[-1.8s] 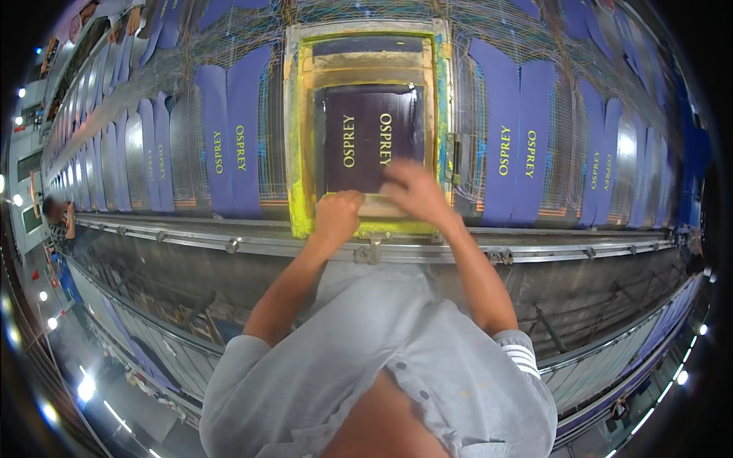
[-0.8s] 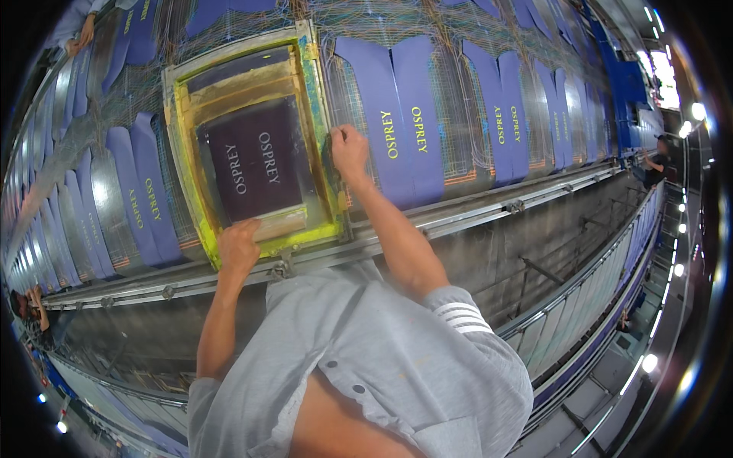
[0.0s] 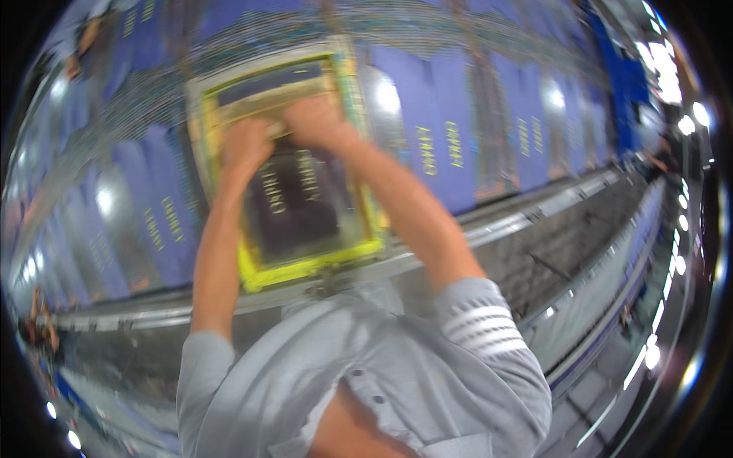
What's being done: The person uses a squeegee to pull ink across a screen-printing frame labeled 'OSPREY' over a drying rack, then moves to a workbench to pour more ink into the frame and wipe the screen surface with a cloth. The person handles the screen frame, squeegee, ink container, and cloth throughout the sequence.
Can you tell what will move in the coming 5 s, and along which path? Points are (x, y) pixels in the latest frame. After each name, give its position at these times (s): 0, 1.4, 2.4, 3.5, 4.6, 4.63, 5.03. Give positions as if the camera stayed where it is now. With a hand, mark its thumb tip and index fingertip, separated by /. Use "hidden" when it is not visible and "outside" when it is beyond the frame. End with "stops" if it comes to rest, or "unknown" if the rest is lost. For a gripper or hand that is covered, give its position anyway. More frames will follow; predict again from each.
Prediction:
yellow-edged OSPREY screen-printing frame: (286, 160) (289, 160) (171, 204) (163, 205) (174, 197) (166, 199) (113, 228)
wooden-handled squeegee: (278, 126) (311, 232) (186, 285) (174, 235) (183, 269) (178, 269) (120, 291)
left hand: (265, 141)/(268, 134) (294, 244)/(301, 230) (174, 291)/(178, 279) (163, 242)/(169, 237) (173, 279)/(176, 266) (167, 280)/(170, 267) (116, 296)/(116, 289)
right hand: (300, 131)/(301, 127) (376, 136)/(383, 132) (230, 176)/(237, 178) (185, 234)/(186, 233) (226, 171)/(236, 173) (217, 174)/(226, 176) (144, 215)/(149, 214)

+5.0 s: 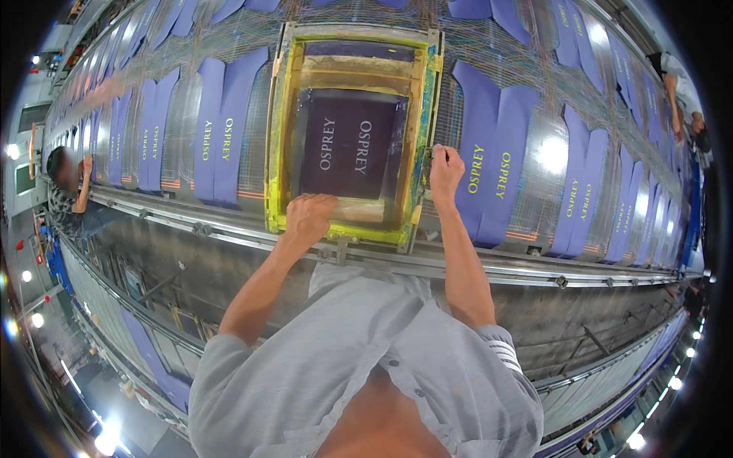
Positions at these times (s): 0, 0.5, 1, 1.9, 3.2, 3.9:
yellow-edged OSPREY screen-printing frame: (350, 133) (348, 129) (348, 129) (348, 129) (243, 121) (237, 127)
wooden-handled squeegee: (344, 208) (334, 184) (342, 120) (332, 183) (233, 186) (221, 197)
left hand: (326, 212)/(336, 204) (313, 188)/(324, 182) (326, 116)/(329, 117) (325, 173)/(325, 174) (218, 187)/(229, 179) (211, 198)/(217, 192)
right hand: (440, 148)/(437, 151) (427, 138)/(432, 137) (360, 130)/(362, 128) (351, 189)/(354, 184) (305, 125)/(308, 130) (297, 120)/(307, 120)

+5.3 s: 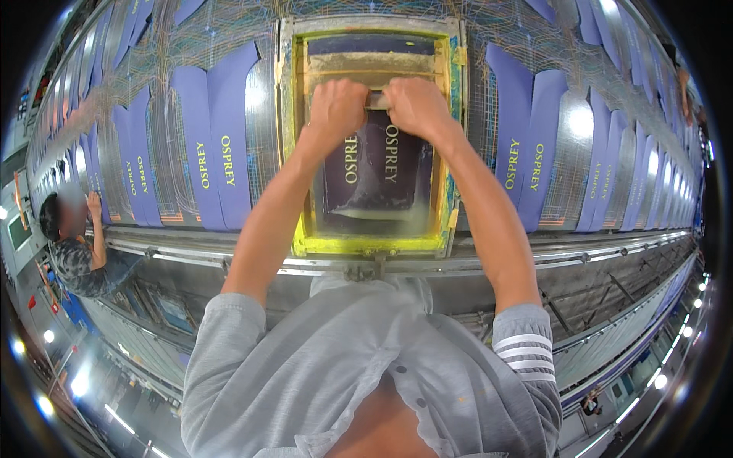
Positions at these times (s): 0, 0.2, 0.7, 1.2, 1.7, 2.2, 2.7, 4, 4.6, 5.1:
yellow-edged OSPREY screen-printing frame: (372, 135) (372, 135) (373, 131) (233, 139) (224, 142) (207, 147) (207, 147) (202, 139) (182, 134) (159, 144)
wooden-handled squeegee: (377, 100) (373, 193) (377, 210) (242, 214) (224, 220) (220, 97) (223, 188) (205, 204) (173, 207) (151, 131)
left hand: (356, 107)/(359, 104) (353, 197)/(361, 188) (352, 216)/(363, 205) (226, 218)/(235, 209) (212, 219)/(219, 213) (206, 106)/(210, 106) (211, 190)/(216, 186) (194, 209)/(200, 200) (167, 214)/(167, 211) (150, 138)/(154, 131)
right hand: (398, 109)/(395, 107) (388, 194)/(387, 187) (471, 132)/(473, 132) (322, 129)/(324, 131) (303, 131)/(308, 132) (229, 104)/(232, 99) (235, 191)/(236, 187) (267, 121)/(276, 134) (227, 123)/(227, 138) (152, 125)/(160, 114)

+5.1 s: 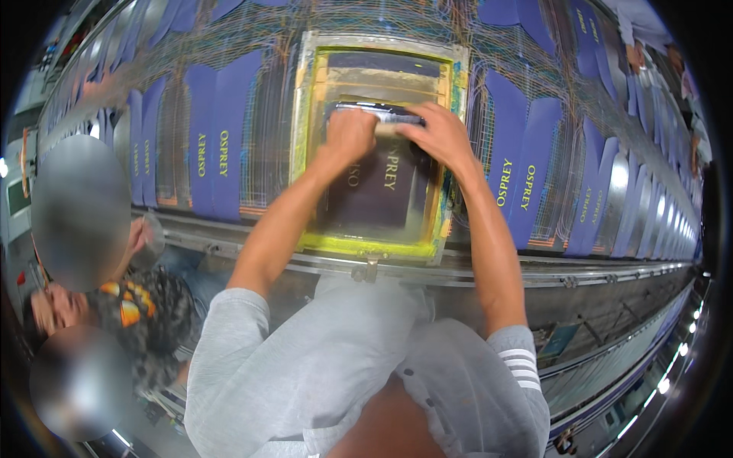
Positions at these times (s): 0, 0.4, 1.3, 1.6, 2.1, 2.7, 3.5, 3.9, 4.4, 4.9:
yellow-edged OSPREY screen-printing frame: (378, 144) (378, 144) (378, 144) (379, 147) (229, 134) (218, 139) (218, 139) (218, 139) (221, 138) (151, 143)
wooden-handled squeegee: (381, 126) (367, 216) (373, 226) (372, 225) (219, 210) (221, 140) (220, 122) (214, 202) (213, 202) (142, 197)
left hand: (364, 133)/(372, 126) (352, 216)/(363, 206) (350, 230)/(360, 220) (345, 227)/(355, 219) (204, 214)/(213, 203) (205, 147)/(214, 136) (207, 129)/(214, 124) (206, 203)/(212, 196) (198, 205)/(204, 196) (135, 201)/(139, 193)
right hand: (413, 124)/(419, 115) (385, 214)/(383, 212) (405, 202)/(414, 185) (469, 152)/(467, 156) (301, 142)/(305, 146) (238, 118)/(249, 111) (231, 128)/(232, 126) (221, 204)/(222, 197) (285, 129)/(289, 140) (189, 141)/(193, 149)

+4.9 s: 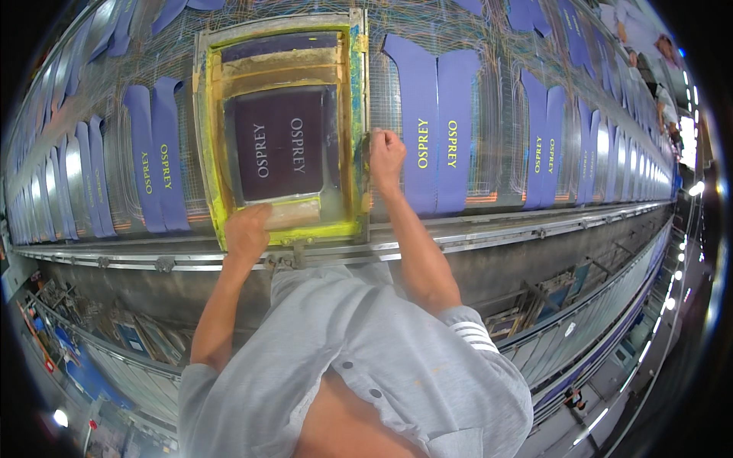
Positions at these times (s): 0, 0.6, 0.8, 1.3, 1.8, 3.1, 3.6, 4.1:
yellow-edged OSPREY screen-printing frame: (282, 133) (277, 131) (277, 131) (277, 131) (277, 131) (159, 154) (145, 155) (145, 155)
wooden-handled squeegee: (279, 213) (284, 118) (286, 86) (283, 153) (288, 212) (163, 227) (153, 126) (152, 182)
left hand: (263, 222)/(271, 207) (266, 127)/(269, 122) (267, 96)/(270, 94) (265, 158)/(271, 156) (274, 215)/(278, 209) (152, 230)/(156, 222) (141, 133)/(148, 127) (144, 187)/(148, 183)
right hand: (379, 130)/(375, 140) (333, 102)/(341, 92) (300, 96)/(302, 90) (302, 154)/(303, 155) (298, 215)/(298, 198) (226, 138)/(232, 139) (163, 136)/(168, 131) (165, 187)/(167, 184)

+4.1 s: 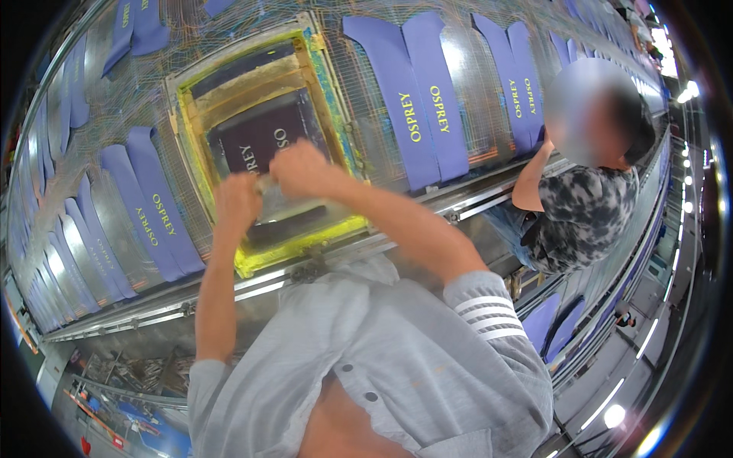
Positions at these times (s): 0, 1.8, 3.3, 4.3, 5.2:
yellow-edged OSPREY screen-printing frame: (266, 142) (159, 201) (159, 201) (110, 235) (101, 242)
wooden-handled squeegee: (266, 181) (187, 275) (167, 216) (135, 282) (91, 219)
left hand: (255, 189)/(256, 184) (176, 283)/(179, 272) (160, 227)/(162, 218) (130, 291)/(130, 281) (89, 223)/(91, 217)
right hand: (290, 180)/(289, 177) (219, 163)/(225, 166) (178, 215)/(176, 213) (145, 206)/(152, 205) (94, 224)/(97, 212)

